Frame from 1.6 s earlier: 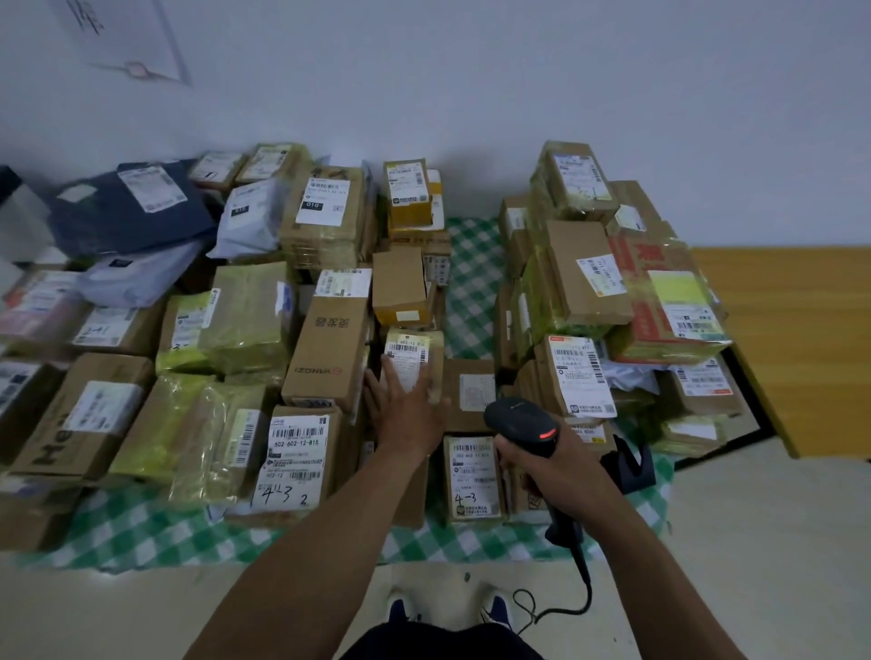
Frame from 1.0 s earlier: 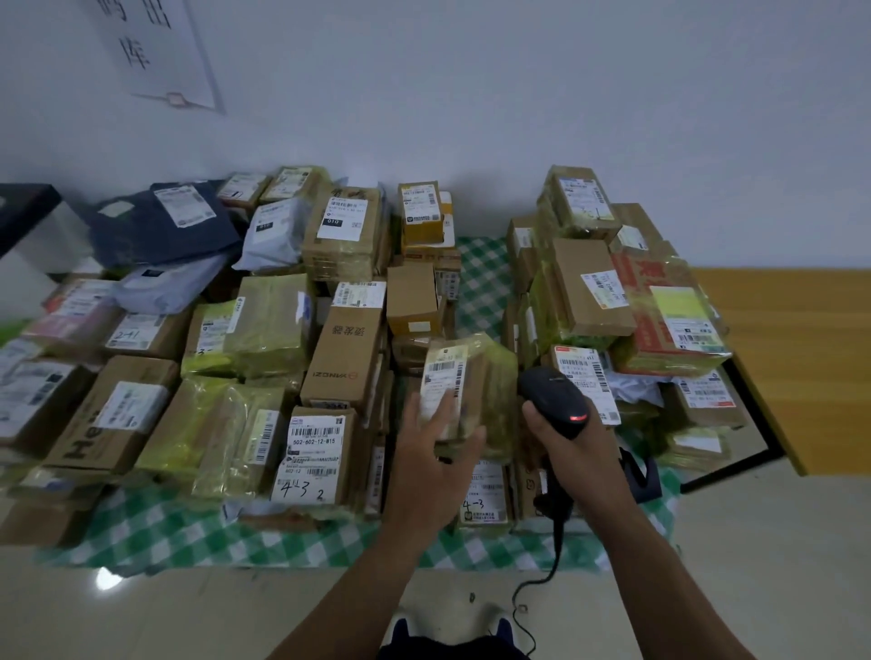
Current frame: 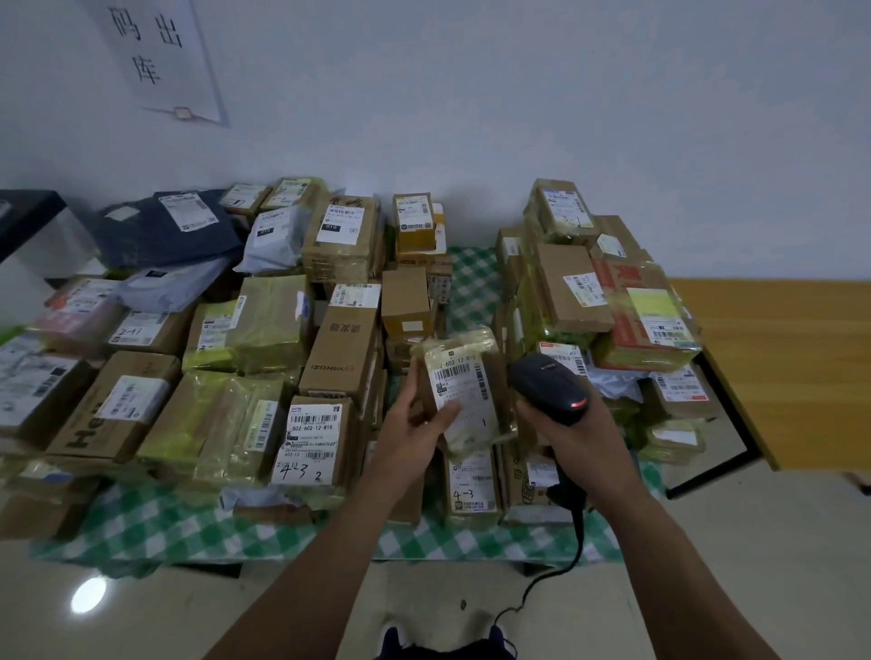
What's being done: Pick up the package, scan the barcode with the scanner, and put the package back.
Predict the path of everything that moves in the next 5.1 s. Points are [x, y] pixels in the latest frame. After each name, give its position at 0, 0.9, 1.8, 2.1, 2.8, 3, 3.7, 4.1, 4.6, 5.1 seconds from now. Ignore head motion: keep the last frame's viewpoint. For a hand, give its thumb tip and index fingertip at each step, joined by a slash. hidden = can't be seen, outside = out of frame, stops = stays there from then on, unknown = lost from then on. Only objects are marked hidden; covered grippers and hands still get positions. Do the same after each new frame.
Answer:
black barcode scanner: [550, 391] [531, 401] [516, 433] [483, 443] [487, 442] [499, 418] [545, 381] [552, 381] [532, 371] [525, 376]
box wrapped in yellow tape: [465, 391] [451, 382] [475, 463] stops
long narrow cardboard box: [406, 501] [406, 501] [406, 501] [405, 426] [397, 420] [402, 416] [472, 378] [482, 373] [464, 332] [468, 333]
left hand: [458, 408]/[423, 358] [455, 398]/[426, 355] [448, 448]/[453, 439] [417, 487]/[416, 462] [433, 501]/[407, 446] [426, 488]/[392, 422] [467, 385]/[444, 363] [455, 378]/[460, 363] [438, 334]/[431, 310] [443, 328]/[438, 308]
right hand: [520, 405]/[541, 375] [506, 414]/[508, 399] [495, 449]/[500, 433] [462, 457]/[475, 439] [462, 455]/[470, 437] [475, 431]/[486, 411] [499, 421]/[521, 364] [504, 418]/[533, 361] [507, 396]/[533, 342] [503, 404]/[524, 353]

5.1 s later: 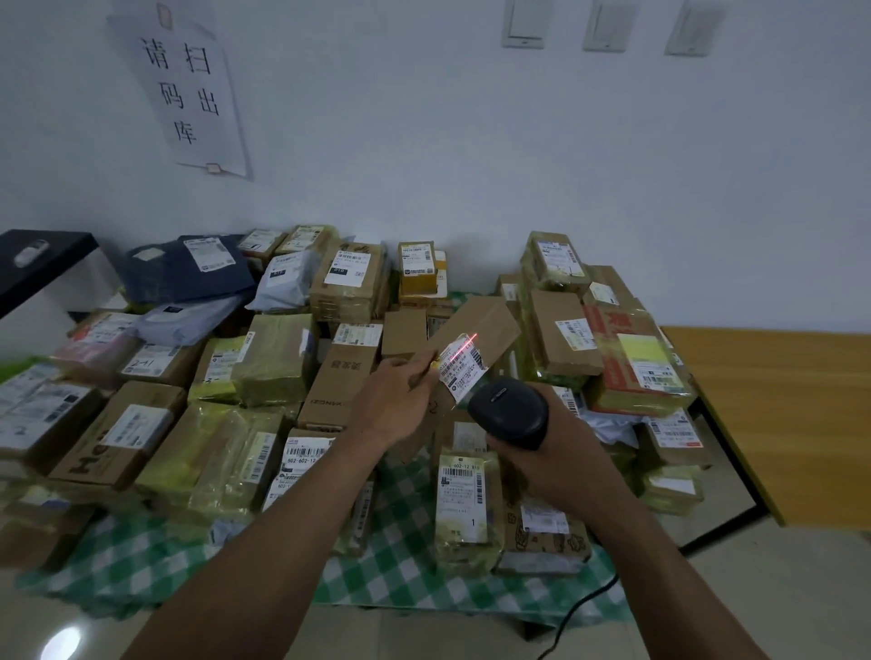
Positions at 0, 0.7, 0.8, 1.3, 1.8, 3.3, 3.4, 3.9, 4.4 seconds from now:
black barcode scanner: [510, 414] [559, 394] [555, 394] [535, 394] [533, 391] [477, 349] [481, 349] [517, 333] [521, 325]
long narrow cardboard box: [456, 370] [479, 331] [483, 323] [486, 300] [479, 320] [436, 288] stops
small plain brown box: [404, 333] [404, 333] [404, 333] [404, 333] [404, 333] [408, 329] [417, 331] [461, 338] [471, 335]
left hand: [436, 366]/[433, 348] [464, 350]/[447, 325] [467, 344]/[448, 321] [480, 347]/[464, 329] [481, 368]/[477, 360] [431, 354]/[419, 330] [431, 358]/[428, 335] [450, 351]/[443, 336] [442, 326]/[453, 331]
right hand: [489, 440]/[509, 391] [541, 413]/[545, 403] [540, 413]/[548, 411] [515, 405]/[523, 394] [516, 402]/[527, 383] [460, 363]/[471, 342] [464, 366]/[469, 350] [493, 340]/[509, 326] [502, 335]/[518, 312]

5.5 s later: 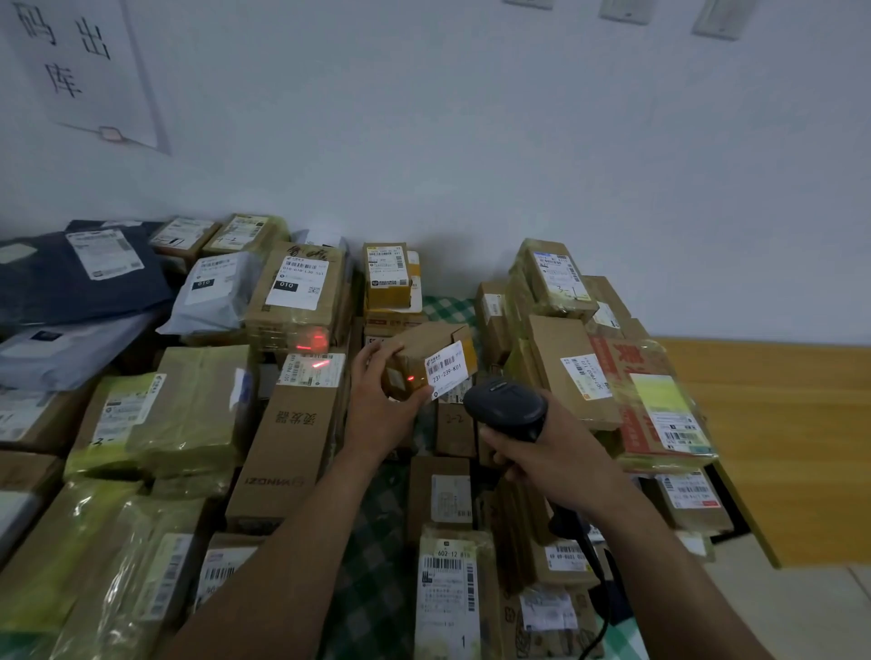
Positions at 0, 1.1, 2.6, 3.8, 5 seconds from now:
black barcode scanner: [508, 411] [533, 440] [496, 410] [547, 398] [503, 420]
small plain brown box: [430, 362] [439, 448] [452, 482] stops
small box covered by a white label: [379, 399] [379, 399] [402, 385] [475, 397] [422, 351]
left hand: [429, 391]/[401, 342] [462, 489]/[433, 440] [412, 416]/[367, 377] [477, 436]/[426, 374] [402, 358]/[426, 304]
right hand: [483, 432]/[498, 397] [509, 453]/[517, 438] [475, 422]/[476, 402] [509, 422]/[524, 380] [482, 442]/[498, 391]

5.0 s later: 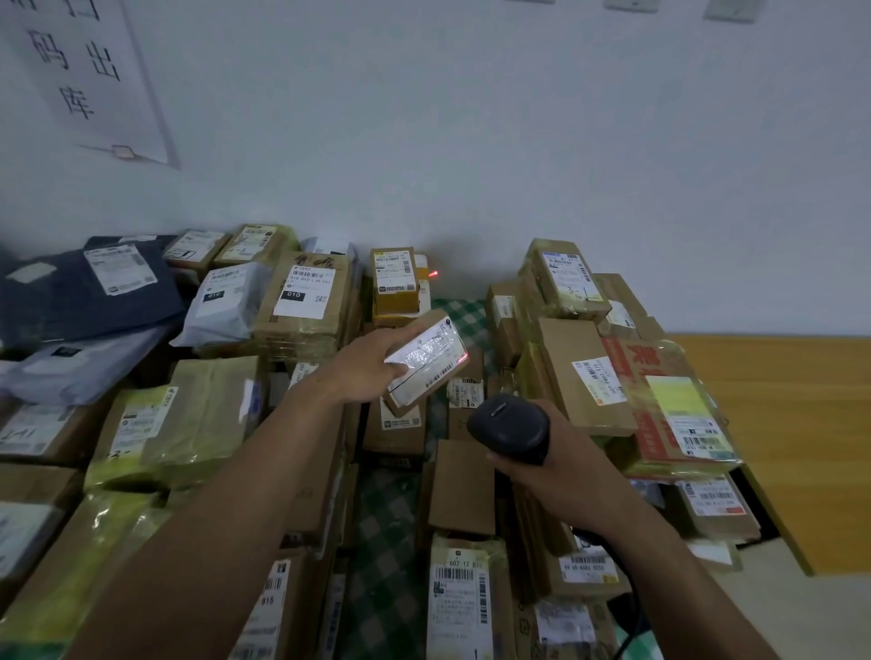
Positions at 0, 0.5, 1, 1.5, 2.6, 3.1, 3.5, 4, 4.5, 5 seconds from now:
black barcode scanner: [510, 430] [535, 412] [535, 408] [509, 406] [503, 420] [501, 415] [498, 414] [522, 392] [522, 368] [505, 357]
small box covered by a white label: [425, 362] [448, 356] [471, 398] [475, 409] stops
brown box with 5942 sticker: [396, 426] [396, 426] [396, 426] [397, 398] [417, 408] [410, 402] [407, 404] [448, 381] [434, 331] [419, 310]
left hand: [408, 366]/[431, 311] [430, 371]/[441, 307] [470, 410]/[462, 391] [419, 420]/[400, 405] [412, 430]/[388, 422] [391, 408]/[389, 411] [384, 385]/[400, 398] [459, 449]/[412, 384] [442, 378]/[391, 320] [423, 356]/[372, 298]
right hand: [489, 453]/[505, 399] [513, 431]/[526, 399] [513, 424]/[521, 400] [488, 422]/[495, 399] [482, 436]/[489, 410] [482, 432]/[486, 407] [474, 432]/[485, 402] [489, 411]/[512, 379] [495, 388]/[518, 356] [480, 375]/[491, 353]

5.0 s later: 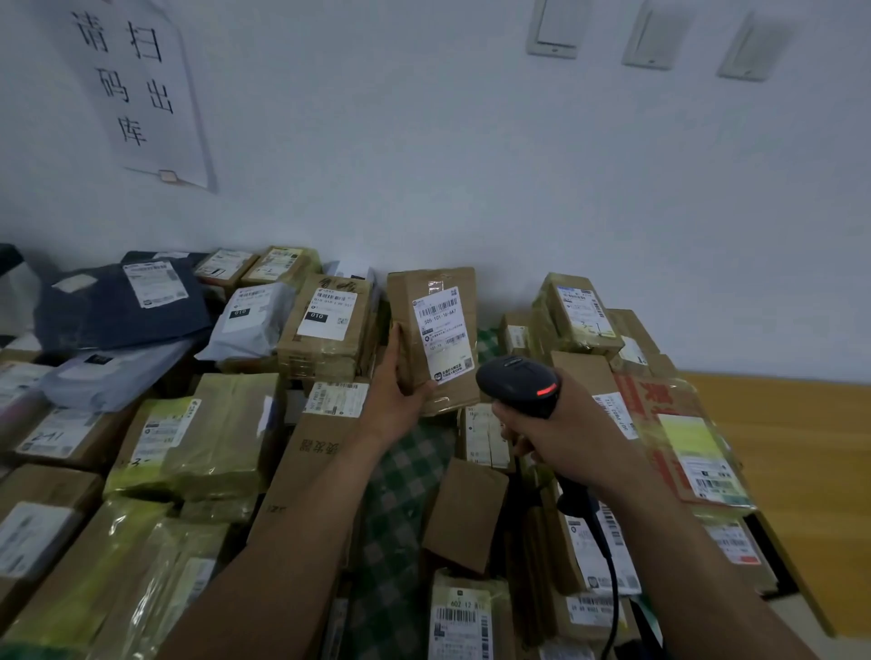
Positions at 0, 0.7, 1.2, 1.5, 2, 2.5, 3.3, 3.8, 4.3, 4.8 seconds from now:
black barcode scanner: [520, 388] [571, 366] [564, 377] [566, 380] [564, 377] [564, 370] [502, 386] [493, 380] [488, 383] [502, 375]
brown box with 5942 sticker: [437, 337] [465, 297] [478, 310] [484, 325] [469, 330] stops
small box marked 2-1: [417, 365] [417, 365] [417, 365] [417, 365] [417, 365] [417, 365] [417, 365] [433, 362] [432, 377] [425, 341]
left hand: [438, 382]/[392, 324] [471, 335]/[434, 286] [478, 341]/[453, 307] [481, 346]/[465, 322] [486, 388]/[476, 381] [493, 489]/[478, 464] [479, 474]/[459, 479] [434, 386]/[436, 362] [437, 413]/[414, 389] [426, 384]/[420, 363]
right hand: [495, 405]/[505, 383] [545, 375]/[558, 350] [544, 382]/[554, 369] [549, 386]/[565, 375] [544, 387]/[551, 370] [552, 386]/[551, 370] [480, 400]/[493, 381] [476, 390]/[479, 379] [472, 391]/[476, 379] [483, 384]/[483, 371]

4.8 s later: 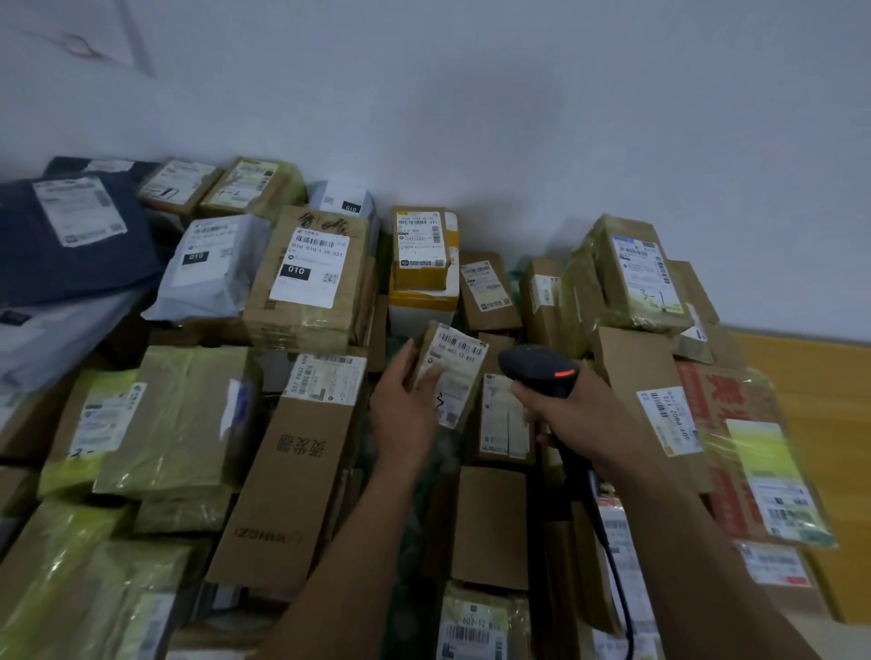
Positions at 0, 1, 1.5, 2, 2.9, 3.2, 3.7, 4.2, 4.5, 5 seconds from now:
black barcode scanner: [540, 372] [610, 410] [605, 422] [605, 411] [613, 374] [615, 373] [562, 314] [560, 322] [560, 326] [575, 314]
small box marked 2-1: [448, 374] [523, 412] [494, 372] [493, 369] [521, 327] [527, 336] stops
small orange-brown box: [421, 246] [421, 246] [421, 246] [421, 246] [421, 246] [421, 246] [420, 239] [427, 246] [440, 258] [475, 272]
left hand: [437, 368]/[431, 342] [514, 412]/[467, 340] [487, 381]/[445, 321] [482, 375]/[443, 321] [503, 330]/[494, 303] [507, 342]/[505, 323] [444, 262]/[414, 225] [438, 257]/[385, 249] [449, 281]/[422, 254] [488, 309]/[440, 260]
right hand: [513, 381]/[514, 363] [577, 430]/[597, 387] [569, 440]/[580, 399] [573, 432]/[582, 385] [588, 384]/[600, 362] [585, 383]/[600, 355] [533, 326]/[545, 305] [536, 323]/[537, 311] [534, 335]/[536, 318] [543, 321]/[559, 306]

